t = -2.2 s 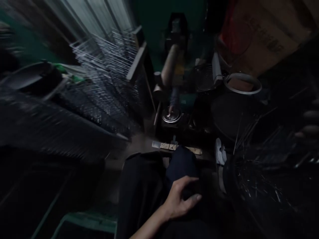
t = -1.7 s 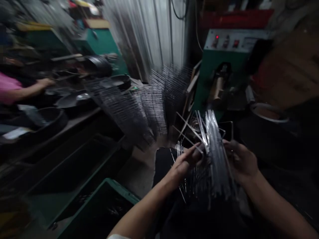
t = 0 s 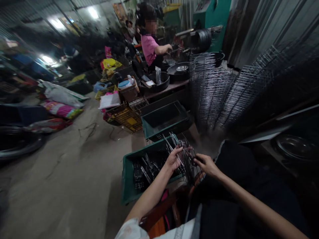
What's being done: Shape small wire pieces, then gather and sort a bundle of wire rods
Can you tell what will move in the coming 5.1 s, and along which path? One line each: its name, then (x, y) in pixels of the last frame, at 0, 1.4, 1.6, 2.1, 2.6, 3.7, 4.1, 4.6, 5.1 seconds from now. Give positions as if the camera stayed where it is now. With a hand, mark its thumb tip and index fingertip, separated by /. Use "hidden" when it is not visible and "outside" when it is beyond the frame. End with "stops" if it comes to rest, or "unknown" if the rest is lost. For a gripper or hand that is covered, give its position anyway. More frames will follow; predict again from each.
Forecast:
bundle of bent wire rods: (185, 159) (183, 156) (182, 157) (183, 154) (183, 152) (186, 153) (193, 153) (198, 155) (195, 156)
left hand: (182, 148)/(185, 144) (177, 143)/(180, 138) (177, 142)/(181, 138) (180, 144)/(183, 141) (175, 139)/(183, 138) (176, 139)/(177, 140) (188, 149)/(189, 140) (203, 156)/(202, 155) (196, 156)/(200, 156)

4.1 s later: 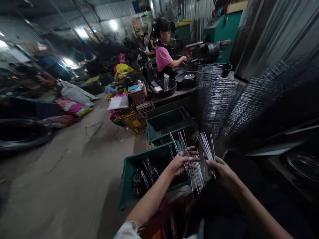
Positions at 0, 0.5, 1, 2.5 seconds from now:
bundle of bent wire rods: (197, 163) (202, 165) (199, 166) (187, 160)
left hand: (193, 158)/(194, 148) (207, 167)/(207, 165) (200, 166)/(204, 166) (185, 148)/(188, 145)
right hand: (207, 161)/(208, 161) (204, 170)/(203, 161) (198, 176)/(200, 166) (196, 189)/(203, 156)

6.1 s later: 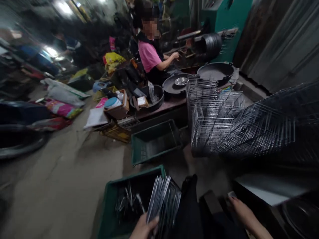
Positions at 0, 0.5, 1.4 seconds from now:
bundle of bent wire rods: (163, 204) (116, 209) outside
left hand: (159, 216)/(155, 225) (122, 222)/(115, 232) outside
right hand: (230, 205)/(228, 194) (211, 188)/(210, 180) outside/(211, 223)

